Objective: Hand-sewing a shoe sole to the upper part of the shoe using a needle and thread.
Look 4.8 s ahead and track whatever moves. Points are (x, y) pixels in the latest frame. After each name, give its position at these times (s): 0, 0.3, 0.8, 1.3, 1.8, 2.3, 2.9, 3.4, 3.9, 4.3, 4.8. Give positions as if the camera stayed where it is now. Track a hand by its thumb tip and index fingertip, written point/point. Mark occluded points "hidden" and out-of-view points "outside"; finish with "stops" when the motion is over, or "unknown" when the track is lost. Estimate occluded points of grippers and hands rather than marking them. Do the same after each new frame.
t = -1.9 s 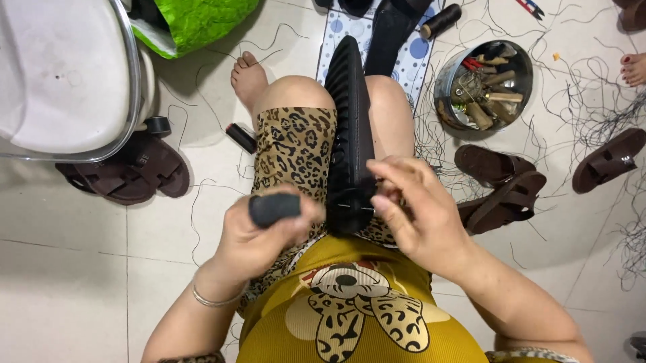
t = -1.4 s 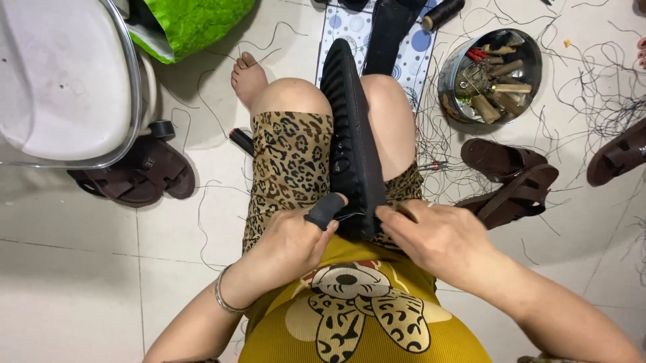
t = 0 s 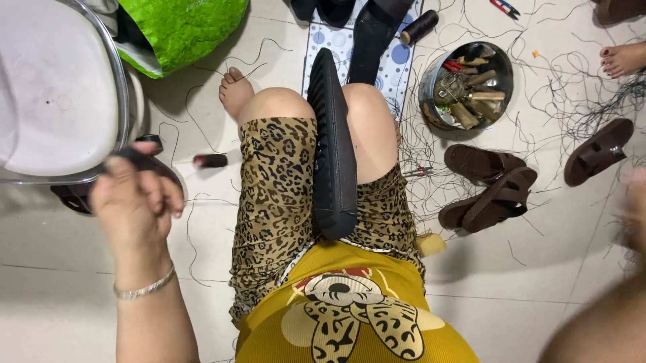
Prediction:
wooden-handled sewing awl: hidden hidden (359, 205) (362, 214) (343, 205) (351, 208) (396, 209) (415, 194) (404, 200) (392, 225) (365, 223)
black thread spool with red core: (210, 160) (210, 139) (210, 139) (210, 139) (210, 139) (210, 139) (210, 139) (198, 174) (219, 177) (233, 175) (233, 175)
left hand: (110, 161)/(149, 152) (173, 178)/(154, 148) (326, 232)/(319, 157) (339, 231)/(327, 176) (336, 224)/(324, 165) (324, 220)/(329, 224) (263, 206)/(276, 178) (116, 181)/(105, 163) (157, 175)/(140, 155) (361, 248)/(327, 173) (352, 236)/(326, 168)
right hand: (586, 176)/(606, 149) (407, 224)/(390, 196) (380, 217)/(354, 195) (397, 232)/(359, 208) (348, 211)/(347, 198) (356, 215)/(350, 199) (385, 224)/(374, 203) (396, 199)/(396, 209) (398, 202)/(389, 207) (372, 234)/(369, 242) (361, 218)/(358, 213)

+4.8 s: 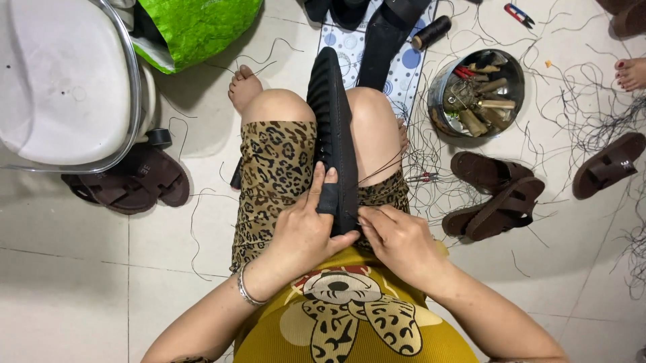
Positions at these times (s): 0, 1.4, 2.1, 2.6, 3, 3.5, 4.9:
wooden-handled sewing awl: (367, 226) hidden hidden (447, 178) (359, 214) (341, 211) (411, 229)
left hand: (354, 238)/(330, 170) (308, 244)/(321, 250) (209, 122)/(234, 124) (209, 142)/(194, 128) (333, 244)/(326, 172) (337, 237)/(325, 171) (338, 233)/(324, 189)
right hand: (363, 221)/(361, 215) (505, 193)/(487, 174) (374, 218)/(360, 237) (431, 182)/(432, 146) (378, 230)/(355, 208) (349, 218)/(349, 204) (384, 237)/(378, 223)

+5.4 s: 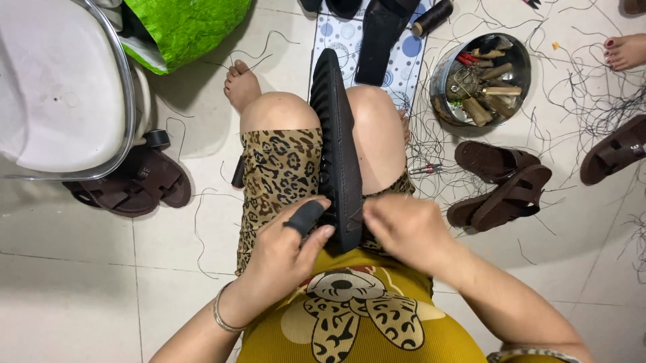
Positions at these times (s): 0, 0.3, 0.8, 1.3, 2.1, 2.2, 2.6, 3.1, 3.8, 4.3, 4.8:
black sandal with ridged sole: (338, 149) (338, 148) (338, 148) (338, 148) (336, 138) (334, 134) (336, 147) (335, 151) (330, 158) (344, 200) (337, 185)
wooden-handled sewing awl: (566, 189) (622, 172) (414, 227) (458, 169) (358, 216) (342, 211) (354, 215) (413, 209) hidden hidden hidden
black thread spool with red core: (238, 173) (238, 173) (232, 164) (226, 156) (223, 164) stops
left hand: (327, 231)/(324, 207) (304, 255)/(289, 267) (216, 80)/(243, 75) (175, 129)/(170, 127) (345, 234)/(332, 177) (344, 235)/(328, 175) (317, 229)/(324, 225) (347, 250)/(330, 178) (361, 253)/(313, 170) (331, 278)/(288, 286) (294, 184)/(310, 175)
right hand: (381, 206)/(377, 197) (645, 139)/(643, 143) (386, 230)/(377, 232) (441, 181)/(442, 142) (375, 223)/(359, 210) (353, 221)/(352, 208) (361, 219)/(353, 201) (411, 219)/(398, 210) (426, 184)/(428, 180) (449, 230)/(437, 200) (368, 278)/(365, 282)

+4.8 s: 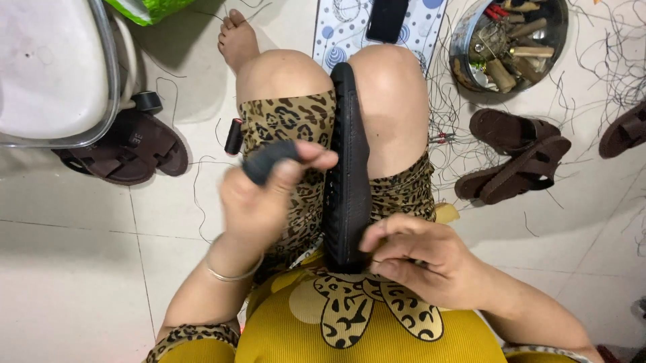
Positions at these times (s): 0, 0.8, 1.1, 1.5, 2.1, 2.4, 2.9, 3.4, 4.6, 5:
wooden-handled sewing awl: hidden (374, 235) (368, 233) (346, 231) (406, 232) (440, 232) (433, 261) (419, 245) hidden hidden
left hand: (297, 165)/(315, 153) (334, 263)/(332, 176) (340, 263)/(336, 172) (342, 255)/(332, 180) (334, 250)/(340, 235) (314, 237)/(303, 212) (359, 326)/(314, 313) outside/(339, 348) (323, 186)/(333, 181) (201, 102)/(234, 118)
right hand: (377, 267)/(374, 271) (393, 248)/(371, 229) (392, 243)/(362, 228) (356, 238)/(365, 229) (370, 239)/(361, 219) (426, 249)/(406, 219) (405, 273)/(398, 259) (389, 260)/(382, 240) (393, 250)/(377, 237) (400, 191)/(394, 222)

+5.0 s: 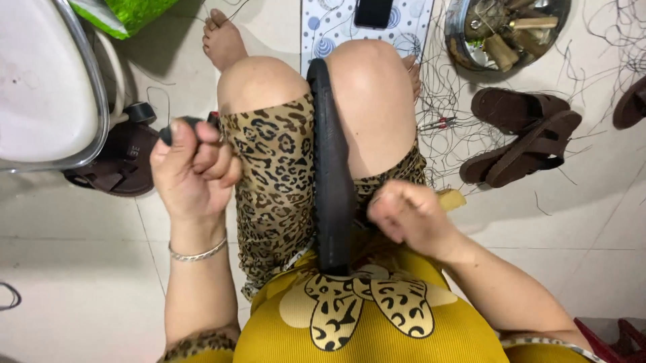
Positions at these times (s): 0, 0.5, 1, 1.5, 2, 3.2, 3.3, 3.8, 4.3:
wooden-handled sewing awl: hidden (439, 116) (402, 17) (408, 17) hidden (460, 195) (450, 205) (435, 211) (431, 212)
black smartphone: (373, 9) (373, 9) (373, 9) (383, 5) (488, 58) (400, 160) (398, 160) (395, 156) (393, 156)
left hand: (177, 123)/(214, 136) (251, 154)/(206, 112) (282, 128)/(229, 84) (284, 125)/(233, 79) (285, 136)/(239, 94) (367, 189)/(383, 174) (368, 187)/(381, 169) (363, 180)/(374, 155) (363, 185)/(372, 156)
right hand: (392, 195)/(389, 226) (433, 78)/(428, 75) (393, 7)/(397, 6) (397, 10)/(403, 13) (525, 99)/(549, 55) (436, 184)/(449, 139) (425, 198)/(449, 147) (402, 205)/(447, 151) (399, 207)/(444, 151)

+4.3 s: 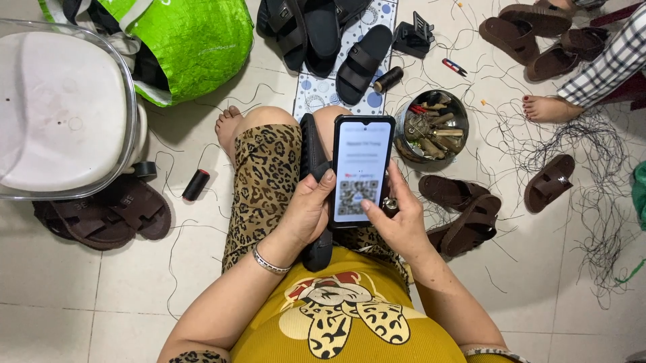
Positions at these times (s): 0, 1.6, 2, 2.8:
wooden-handled sewing awl: (389, 205) hidden hidden (395, 219)
right hand: (366, 204)/(392, 159) outside (478, 232)/(453, 246) (372, 215)/(378, 185)

